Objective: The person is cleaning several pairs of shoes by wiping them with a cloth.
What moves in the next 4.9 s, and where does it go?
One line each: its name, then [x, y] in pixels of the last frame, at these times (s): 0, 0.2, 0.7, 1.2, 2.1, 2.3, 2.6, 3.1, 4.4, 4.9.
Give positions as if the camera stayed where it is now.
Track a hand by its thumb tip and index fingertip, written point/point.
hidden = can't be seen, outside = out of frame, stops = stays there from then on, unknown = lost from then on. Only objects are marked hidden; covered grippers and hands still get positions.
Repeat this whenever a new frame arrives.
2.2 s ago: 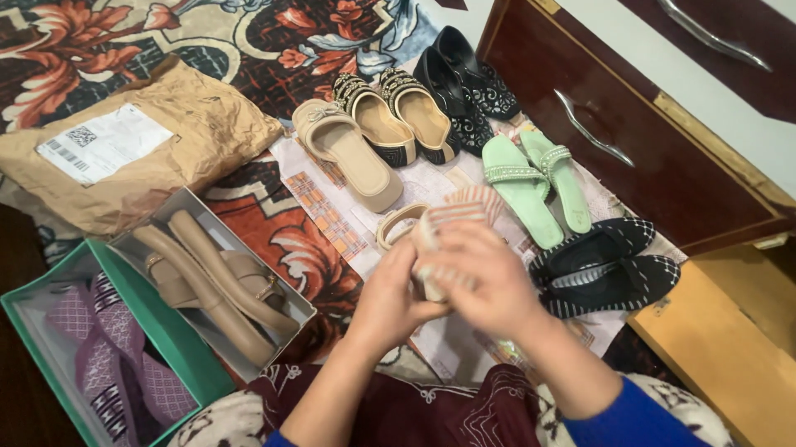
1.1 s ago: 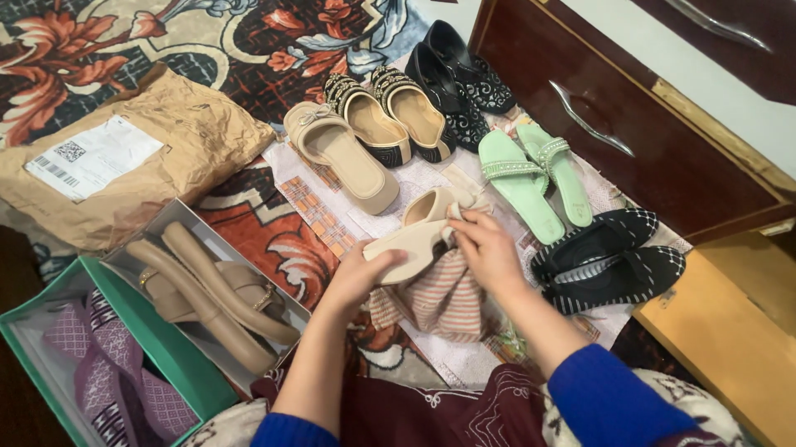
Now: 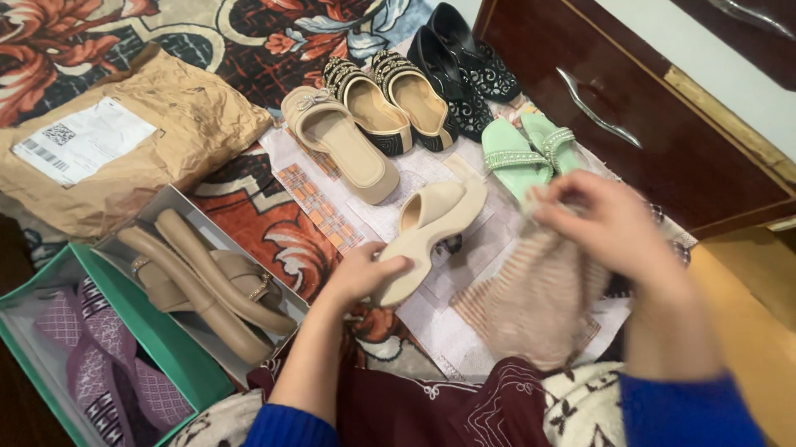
pink and white striped cloth: [537, 292] [496, 274] [491, 292] [501, 303] [490, 303] [482, 308] [493, 308] [509, 300] [469, 315] [471, 326]
left hand: [409, 264]/[390, 252] [422, 269]/[400, 249] [427, 265]/[405, 248] [415, 281]/[385, 232] [418, 299]/[390, 244] [420, 300]/[389, 247] [453, 305]/[398, 259] [450, 318]/[415, 261] [450, 310]/[420, 283] [453, 305]/[426, 273]
right hand: [534, 213]/[545, 208] [487, 199]/[494, 175] [478, 212]/[470, 194] [507, 246]/[495, 238] [491, 230]/[492, 228] [454, 229]/[453, 221] [481, 238]/[486, 236] [437, 264]/[434, 240] [430, 246]/[435, 236] [434, 268]/[435, 232]

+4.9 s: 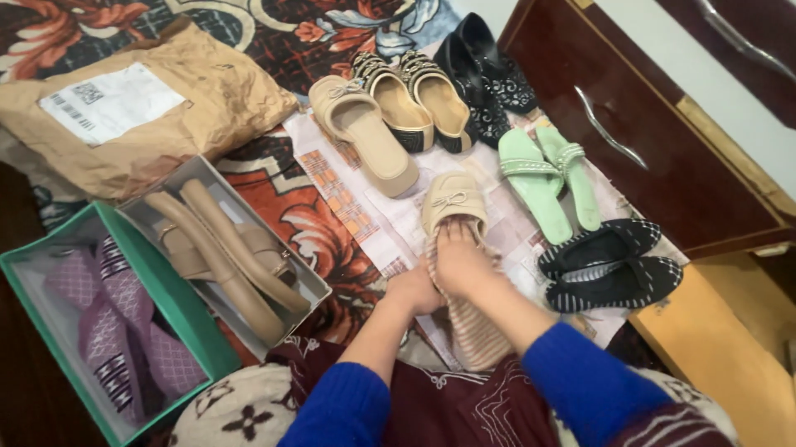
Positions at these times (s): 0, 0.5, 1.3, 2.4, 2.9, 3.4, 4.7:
beige platform slide with bow: [451, 226] [454, 229] [454, 242] [341, 176] [303, 158] [309, 153] [309, 153]
pink and white striped cloth: [474, 320] [472, 326] [514, 327] [497, 305] [483, 298] [463, 277] [468, 255]
left hand: [462, 297]/[436, 266] [447, 294]/[429, 270] [444, 308]/[428, 264] [351, 187]/[339, 198] [304, 163]/[297, 175] [385, 214]/[364, 197] [400, 226]/[398, 220]
right hand: [443, 262]/[446, 228] [452, 290]/[447, 251] [530, 294]/[527, 284] [501, 256]/[492, 243] [499, 245]/[493, 234] [507, 225]/[500, 209] [555, 363]/[564, 368]

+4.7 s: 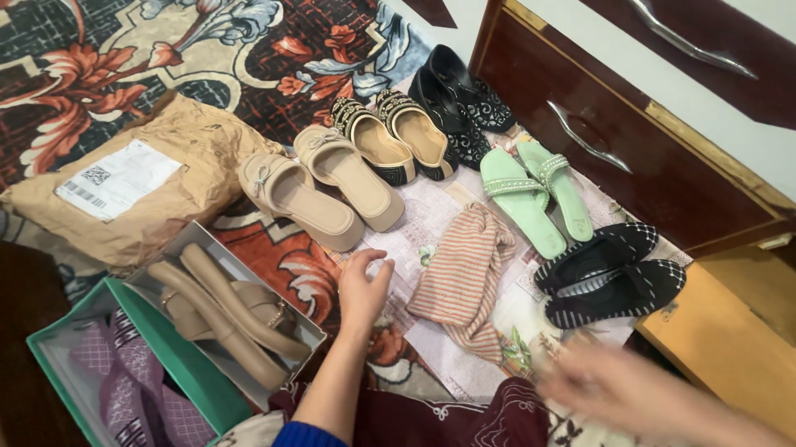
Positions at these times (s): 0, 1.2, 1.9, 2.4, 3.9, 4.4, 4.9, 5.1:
black flat with gold embroidery: [415, 133] [415, 133] [415, 133] [415, 133] [462, 142] [504, 182] [421, 224] [410, 232]
black flat with gold embroidery: [373, 142] [373, 142] [373, 142] [373, 142] [409, 148] [473, 171] [359, 241] [361, 249]
beige platform slide with bow: [348, 176] [348, 176] [348, 176] [348, 176] [351, 181] [364, 160] [362, 154] [362, 154]
left hand: [388, 262]/[387, 256] [392, 263]/[390, 256] [392, 263]/[391, 258] [391, 264]/[391, 257] [386, 243]/[383, 236] [417, 253]/[406, 225] [429, 253]/[413, 267] [422, 266]/[405, 280]
right hand: [546, 391]/[556, 395] outside [668, 440]/[663, 441] unknown

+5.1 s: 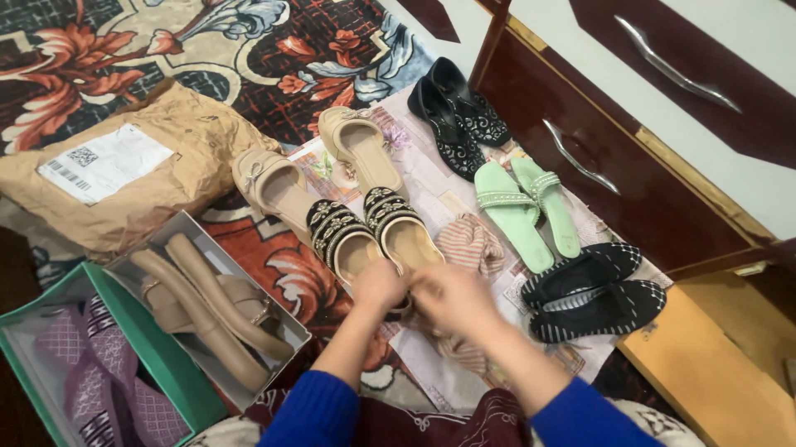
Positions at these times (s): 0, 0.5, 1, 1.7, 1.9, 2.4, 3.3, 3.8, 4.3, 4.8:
pink and white striped cloth: [470, 255] [514, 249] [542, 259] [479, 253] stops
black flat with gold embroidery: [402, 236] [431, 283] [418, 294] [418, 245] [407, 232] [459, 260] [447, 278] [451, 278] [424, 291] [423, 292]
black flat with gold embroidery: [352, 251] [386, 251] [375, 264] [365, 261] stops
left hand: [413, 271]/[394, 284] [408, 299]/[393, 303] [399, 335]/[376, 319] [439, 282]/[404, 271] [449, 287]/[389, 244] [477, 331]/[445, 282] [460, 297]/[449, 282] [463, 328]/[448, 258] [445, 311]/[433, 246] [440, 301]/[432, 247]
right hand: [423, 288]/[419, 278] [545, 230]/[541, 221] [578, 216]/[580, 214] [436, 296]/[442, 271] [448, 292]/[438, 252] [516, 262]/[451, 240] [461, 269]/[459, 254] [442, 290]/[452, 236] [435, 327]/[440, 251] [431, 325]/[439, 251]

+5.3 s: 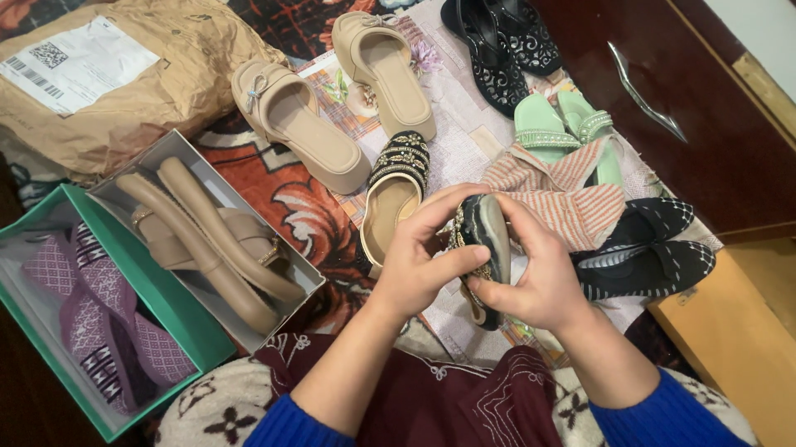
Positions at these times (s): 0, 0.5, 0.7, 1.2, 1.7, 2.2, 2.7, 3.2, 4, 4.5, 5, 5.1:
pink and white striped cloth: [562, 196] [562, 196] [562, 196] [562, 196] [562, 196] [562, 196] [562, 196] [553, 204] [595, 235] [557, 230] stops
black flat with gold embroidery: [480, 248] [480, 253] [495, 251] [501, 247] [439, 195] [512, 137] [506, 139] [494, 165] [477, 213] stops
left hand: [487, 251]/[483, 191] [489, 247]/[482, 190] [516, 290]/[479, 185] [517, 278]/[503, 253] [468, 203]/[455, 204] [487, 227]/[461, 211] [497, 253]/[466, 243] [476, 255]/[451, 233] [460, 280]/[453, 254] [456, 283]/[456, 281] stops
right hand: [468, 284]/[485, 197] [472, 281]/[482, 199] [495, 238]/[494, 190] [521, 192]/[516, 188] [445, 289]/[462, 246] [497, 220]/[496, 210] [481, 218]/[484, 200] [582, 196]/[586, 206] [517, 199]/[517, 194] [474, 234]/[467, 223] [480, 224]/[474, 210] [468, 235]/[459, 226]

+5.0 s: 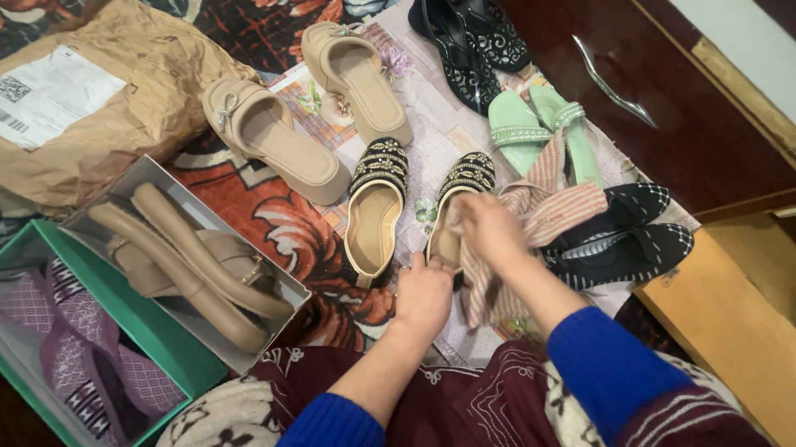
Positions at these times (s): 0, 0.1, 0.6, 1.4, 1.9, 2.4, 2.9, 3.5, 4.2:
pink and white striped cloth: [532, 230] [534, 228] [526, 227] [515, 228] stops
right hand: [463, 223]/[456, 209] [452, 234]/[442, 226] [445, 234]/[443, 227] [441, 228]/[445, 229] [443, 226]/[446, 227] stops

